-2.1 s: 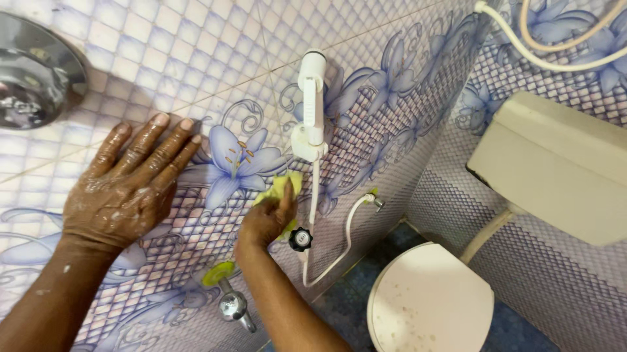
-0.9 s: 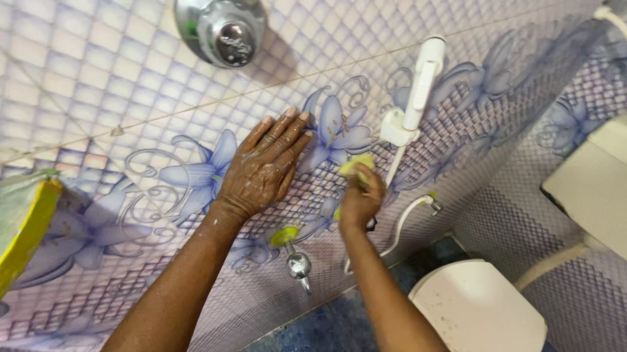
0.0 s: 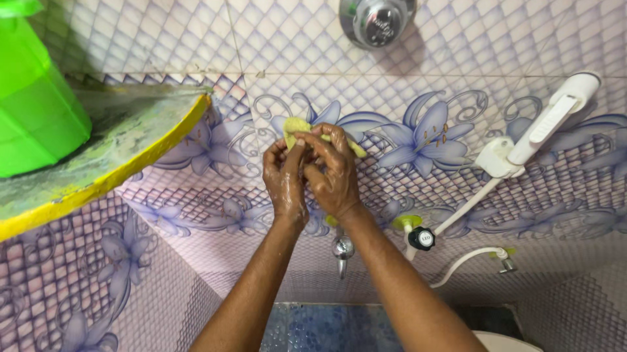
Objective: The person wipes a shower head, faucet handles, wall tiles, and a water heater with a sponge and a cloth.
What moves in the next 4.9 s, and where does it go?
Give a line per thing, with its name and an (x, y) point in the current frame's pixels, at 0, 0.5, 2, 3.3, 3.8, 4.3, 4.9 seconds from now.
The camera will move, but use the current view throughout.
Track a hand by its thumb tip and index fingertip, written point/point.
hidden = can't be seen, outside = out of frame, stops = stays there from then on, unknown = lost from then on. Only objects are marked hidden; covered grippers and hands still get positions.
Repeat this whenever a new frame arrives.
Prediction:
yellow sponge cloth: (312, 134) (284, 153) (239, 114) (472, 85) (407, 98) (487, 111) (435, 173)
left hand: (295, 143)/(291, 141) (265, 157)/(250, 152) (249, 141)/(244, 122) (395, 55)/outside (397, 59)/outside (474, 96)/(505, 67) (484, 128)/(519, 95)
right hand: (315, 166)/(298, 138) (280, 168)/(271, 159) (269, 113)/(245, 94) (479, 90)/(520, 63) (408, 121)/(402, 98) (461, 145)/(502, 105) (438, 188)/(444, 166)

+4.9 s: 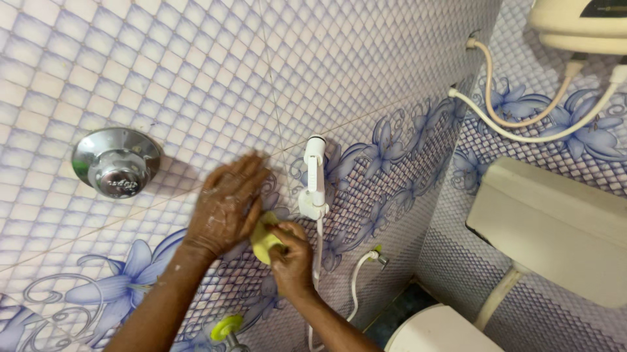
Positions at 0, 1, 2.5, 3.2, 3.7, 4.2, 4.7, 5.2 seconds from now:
yellow sponge cloth: (265, 237) (326, 197) (281, 173) outside outside outside outside outside
white handheld spray head: (315, 171) (313, 165) (296, 170) (312, 161) hidden hidden hidden hidden
left hand: (263, 197)/(269, 166) (315, 197)/(317, 185) (270, 130)/(302, 147) outside outside outside outside outside
right hand: (275, 247)/(269, 227) (337, 206)/(331, 197) (302, 168)/(293, 170) outside outside outside outside outside

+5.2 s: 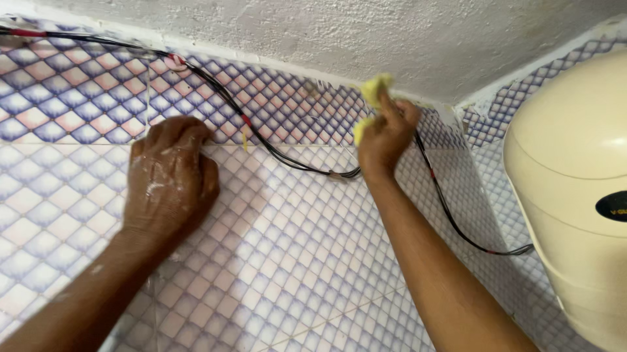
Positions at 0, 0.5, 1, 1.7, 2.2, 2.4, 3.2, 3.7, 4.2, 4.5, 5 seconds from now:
yellow sponge cloth: (372, 103) (336, 115) (342, 99) (289, 84) (316, 83) (256, 105) (376, 133) (416, 111) (403, 150) (407, 223) (439, 261)
left hand: (201, 156)/(209, 135) (226, 169)/(227, 128) (265, 158)/(268, 119) (251, 116)/(238, 72) (242, 107)/(233, 73) (234, 105)/(232, 62) (325, 185)/(355, 148) (334, 203)/(345, 187) (330, 206)/(338, 185) (332, 259)/(331, 210) outside/(322, 296)
right hand: (380, 121)/(379, 93) (331, 129)/(323, 108) (327, 115)/(318, 92) (305, 102)/(282, 81) (278, 95)/(257, 78) (272, 107)/(250, 90) (394, 153)/(388, 132) (417, 124)/(409, 105) (407, 169)/(398, 143) (402, 239)/(389, 221) (429, 277)/(427, 248)

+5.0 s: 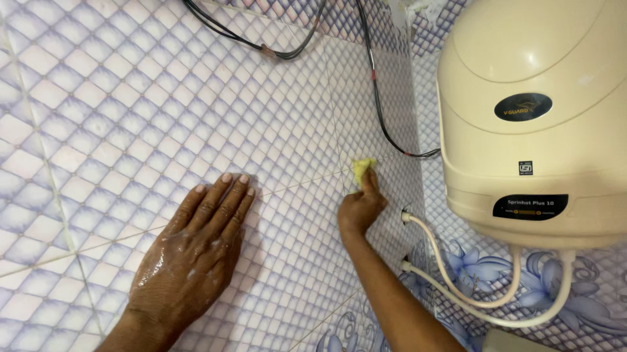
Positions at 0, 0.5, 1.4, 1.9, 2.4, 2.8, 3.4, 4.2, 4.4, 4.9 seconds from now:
yellow sponge cloth: (362, 171) (274, 197) (279, 246) (293, 293) (300, 290) outside (362, 301) (355, 282) outside (381, 311)
left hand: (243, 235)/(249, 187) (244, 239)/(254, 192) (276, 270)/(294, 224) (275, 271)/(288, 234) (281, 286)/(295, 256) (280, 302)/(298, 269) (271, 344)/(291, 306) (283, 351)/(306, 315) (283, 345)/(308, 310) (320, 309)/(334, 271)
right hand: (352, 185)/(354, 160) (316, 217)/(314, 190) (295, 275)/(281, 256) (313, 305)/(299, 292) (315, 306)/(304, 293) (319, 348)/(308, 333) (361, 301)/(361, 290) (358, 290)/(357, 281) outside (384, 312)/(387, 298)

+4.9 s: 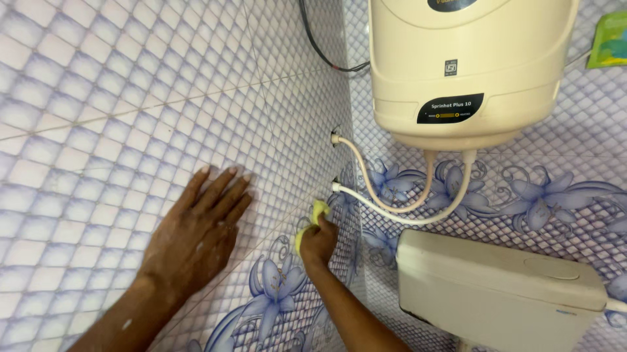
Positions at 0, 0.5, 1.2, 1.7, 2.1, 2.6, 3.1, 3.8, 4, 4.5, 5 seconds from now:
yellow sponge cloth: (313, 220) (316, 185) (300, 133) (306, 142) (354, 123) (325, 118) (323, 110) (334, 121) (323, 115) (338, 124) (326, 119)
left hand: (236, 230)/(250, 189) (270, 160)/(278, 125) (274, 159)/(280, 127) (296, 137)/(291, 125) (325, 124)/(332, 125) (315, 116)/(331, 111) (315, 119)/(328, 112) (311, 114)/(329, 114) (312, 117)/(327, 114) (315, 114)/(340, 118) (319, 120)/(333, 118)
right hand: (316, 220)/(320, 208) (317, 186)/(322, 171) (306, 147)/(306, 127) (311, 156)/(309, 136) (358, 130)/(360, 109) (321, 131)/(323, 120) (320, 127)/(326, 111) (333, 140)/(334, 117) (320, 136)/(321, 120) (343, 144)/(340, 126) (322, 134)/(325, 103)

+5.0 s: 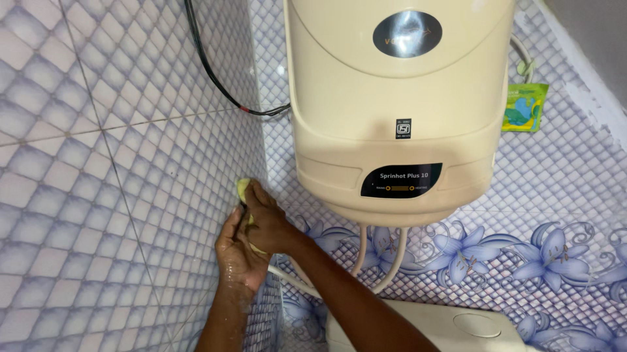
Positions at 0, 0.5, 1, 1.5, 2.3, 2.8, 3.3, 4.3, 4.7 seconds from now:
yellow sponge cloth: (246, 200) (245, 188) (238, 193) (256, 206) (248, 207) (257, 222) (259, 218) (332, 285) (363, 313)
left hand: (233, 210)/(254, 201) (248, 235)/(260, 226) (233, 237)/(257, 218) (242, 222)/(254, 213) (254, 240)/(251, 212) (250, 246)/(254, 250) (261, 239)/(268, 231) (289, 268)/(295, 270) (304, 275)/(307, 271)
right hand: (242, 221)/(244, 180) (254, 212)/(255, 192) (247, 214)/(245, 170) (254, 190)/(259, 179) (255, 210)/(251, 188) (256, 225)/(271, 191) (256, 216)/(263, 193) (315, 302)/(301, 285) (317, 303)/(312, 289)

